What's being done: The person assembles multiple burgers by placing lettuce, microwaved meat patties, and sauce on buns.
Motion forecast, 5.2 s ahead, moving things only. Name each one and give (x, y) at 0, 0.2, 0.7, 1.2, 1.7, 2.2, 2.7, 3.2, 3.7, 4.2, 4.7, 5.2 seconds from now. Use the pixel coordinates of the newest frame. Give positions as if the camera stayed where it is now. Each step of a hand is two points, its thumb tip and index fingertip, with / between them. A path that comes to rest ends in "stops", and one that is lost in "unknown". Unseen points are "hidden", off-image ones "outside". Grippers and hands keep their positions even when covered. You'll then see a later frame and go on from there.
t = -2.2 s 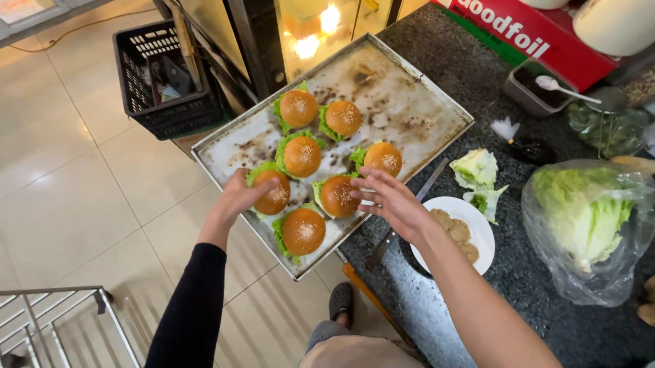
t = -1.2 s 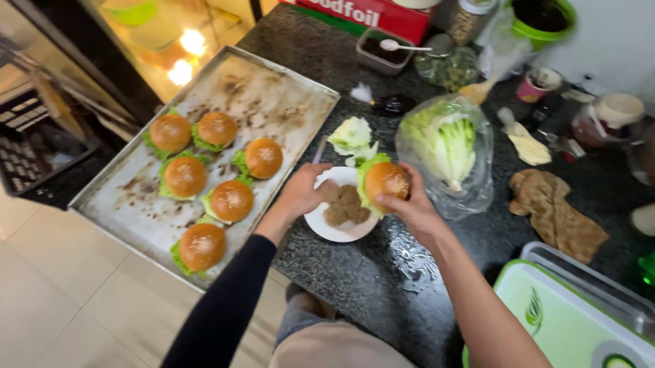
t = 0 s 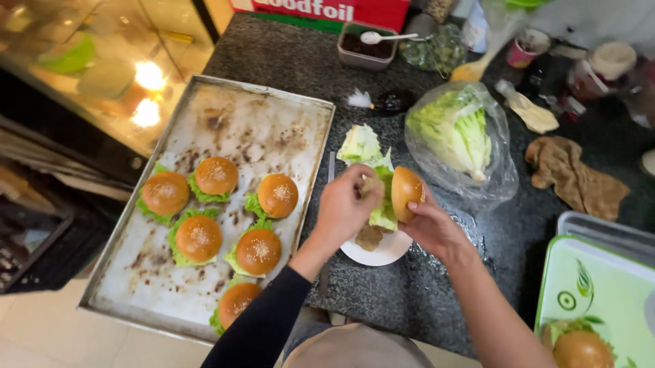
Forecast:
sesame bun with lettuce: (402, 194) (402, 195) (362, 197) (186, 271) (185, 304) (181, 299) stops
sesame bun with lettuce: (198, 237) (198, 237) (198, 237) (198, 237) (187, 236) (182, 230) (355, 170) (439, 180) (433, 182) (419, 193) (346, 192) (199, 214)
round meat patty: (360, 202) (360, 202) (360, 202) (360, 202) (360, 202) (360, 202) (360, 202) (367, 205) (354, 206) (389, 191) hidden hidden
left hand: (378, 192)/(369, 172) (384, 200)/(385, 181) (350, 194)/(323, 181) (183, 269)/(155, 252) (186, 296)/(164, 283) (99, 284)/(98, 276) (273, 205)/(268, 196) (371, 214)/(380, 202) (364, 207)/(362, 189) (401, 200)/(399, 180) (338, 189)/(312, 173) (197, 211)/(165, 198)
right hand: (410, 205)/(406, 173) (412, 208)/(400, 173) (380, 192)/(366, 170) (243, 210)/(237, 197) (181, 257)/(196, 205) (182, 250)/(186, 202) (359, 188)/(358, 148) (446, 190)/(441, 158) (440, 192)/(433, 160) (425, 211)/(416, 166) (361, 190)/(351, 163) (251, 185)/(250, 161)

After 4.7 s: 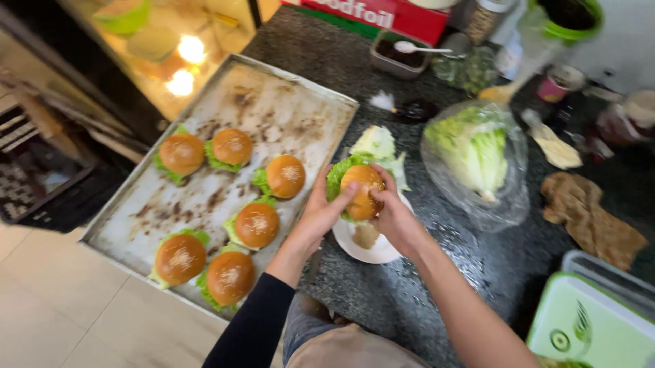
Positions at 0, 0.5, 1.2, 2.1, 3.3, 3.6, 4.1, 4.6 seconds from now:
sesame bun with lettuce: (360, 191) (226, 180) (216, 201) stops
sesame bun with lettuce: (231, 147) (231, 147) (237, 140) (419, 168) (424, 200) (407, 202) (362, 172) (339, 164)
round meat patty: (364, 236) (364, 236) (364, 236) (364, 236) (405, 199) hidden hidden hidden
left hand: (353, 185)/(333, 168) (222, 175)/(198, 159) (194, 187)/(186, 173) (367, 222)/(363, 204) (401, 208)/(405, 187) (382, 184)/(367, 167) (346, 185)/(329, 157) (325, 184)/(308, 143)
right hand: (375, 191)/(371, 166) (275, 164)/(280, 144) (226, 158)/(255, 122) (411, 179)/(430, 156) (430, 218)/(423, 184) (422, 207)/(418, 179) (376, 166)/(366, 153) (351, 158)/(346, 143)

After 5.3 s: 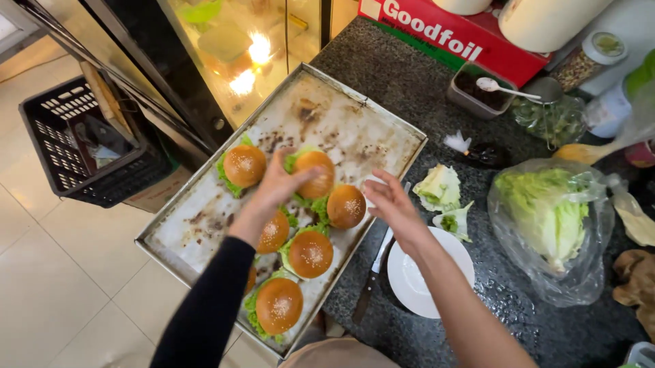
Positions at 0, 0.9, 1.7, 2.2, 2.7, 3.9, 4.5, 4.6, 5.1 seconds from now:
sesame bun with lettuce: (245, 166) (248, 167) (314, 173) (498, 250) (532, 268) (499, 275) (308, 212) (240, 203) (214, 225)
left hand: (322, 166)/(296, 143) (229, 154)/(233, 169) (308, 169)/(286, 155) (458, 251)/(451, 238) (461, 299)/(463, 275) (473, 254)/(447, 223) (309, 211)/(279, 187) (243, 198)/(219, 180) (217, 220)/(212, 202)
right hand: (370, 190)/(374, 171) (357, 173)/(353, 165) (362, 203)/(371, 175) (488, 268)/(516, 234) (532, 286)/(550, 253) (529, 293)/(512, 243) (374, 223)/(370, 193) (348, 205)/(342, 185) (311, 181)/(308, 172)

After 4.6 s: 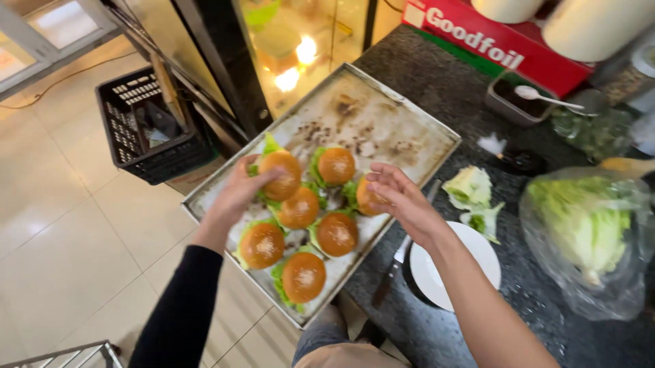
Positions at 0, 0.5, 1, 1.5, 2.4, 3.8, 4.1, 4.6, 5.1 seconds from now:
sesame bun with lettuce: (278, 175) (253, 199) (254, 193) stops
piping bag of white sauce: outside outside outside outside outside (466, 204) (405, 189) (322, 184) (275, 201)
left hand: (282, 170)/(261, 156) (254, 193)/(251, 178) (343, 153)/(340, 147) (651, 278)/outside outside (502, 156)/(513, 179) (411, 158)/(421, 171) (299, 175)/(309, 193) (255, 166)/(280, 172)
right hand: (376, 185)/(372, 169) (344, 162)/(341, 156) (427, 175)/(421, 164) outside outside (519, 167)/(487, 156) (422, 125)/(412, 148) (314, 106)/(313, 117) (233, 178)/(239, 141)

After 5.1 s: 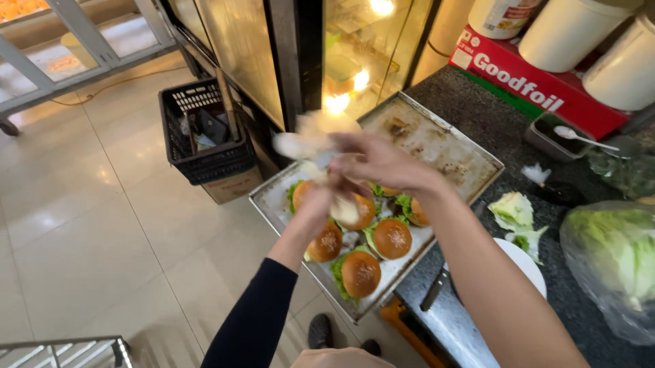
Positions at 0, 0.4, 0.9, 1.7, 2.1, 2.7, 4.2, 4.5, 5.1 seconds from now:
sesame bun with lettuce: (303, 195) (303, 195) (303, 195) (303, 195) (303, 195) (293, 185) (304, 171) (305, 169) (297, 171)
piping bag of white sauce: (338, 199) (328, 205) (328, 195) (257, 155) (234, 156) (206, 166) (243, 151) (260, 157) (245, 148)
left hand: (336, 163)/(357, 170) (295, 167)/(312, 199) (287, 159)/(307, 189) (205, 107)/(218, 135) (185, 117)/(197, 137) (159, 132)/(173, 151) (190, 100)/(206, 131) (214, 107)/(230, 144) (197, 93)/(214, 126)
right hand: (333, 166)/(331, 139) (379, 210)/(371, 210) (374, 207)/(371, 200) (283, 155)/(284, 157) (282, 168)/(302, 149) (277, 190)/(305, 163) (308, 178)/(319, 160) (314, 176)/(318, 161) (311, 181)/(313, 166)

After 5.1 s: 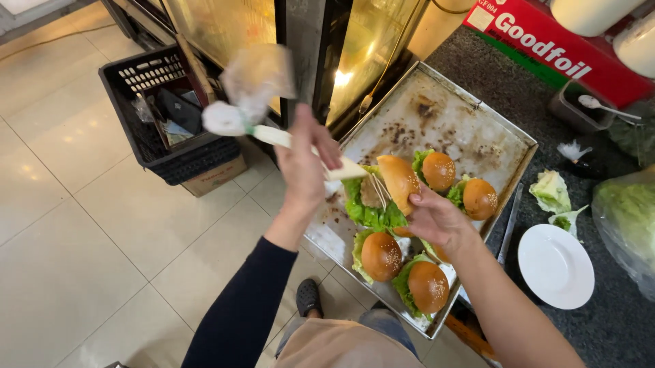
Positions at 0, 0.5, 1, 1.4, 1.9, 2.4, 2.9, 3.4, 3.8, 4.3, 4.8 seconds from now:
sesame bun with lettuce: (380, 256) (380, 256) (380, 256) (380, 256) (380, 256) (377, 242) (378, 228) (436, 224) (443, 228) (439, 224) (427, 222)
sesame bun with lettuce: (393, 187) (385, 182) (371, 177) (339, 195) (361, 210) stops
piping bag of white sauce: (325, 164) (322, 186) (293, 171) (285, 180) (301, 192) (319, 233) (314, 241) (390, 239) (416, 238) (422, 254) (382, 227)
left hand: (298, 108)/(322, 151) (301, 135)/(315, 177) (244, 130)/(272, 158) (231, 140)/(258, 168) (248, 151)/(275, 178) (270, 194)/(295, 220) (254, 204)/(285, 230) (354, 185)/(378, 225) (402, 182)/(417, 226) (409, 197)/(421, 242) (350, 173)/(366, 212)
right hand: (414, 199)/(394, 174) (402, 194)/(385, 165) (393, 168)/(374, 162) (341, 192)/(354, 179) (375, 213)/(383, 205) (375, 262)/(411, 228) (378, 258)/(389, 210) (471, 257)/(444, 209) (479, 261)/(449, 217) (475, 255)/(450, 211) (463, 238)/(437, 210)

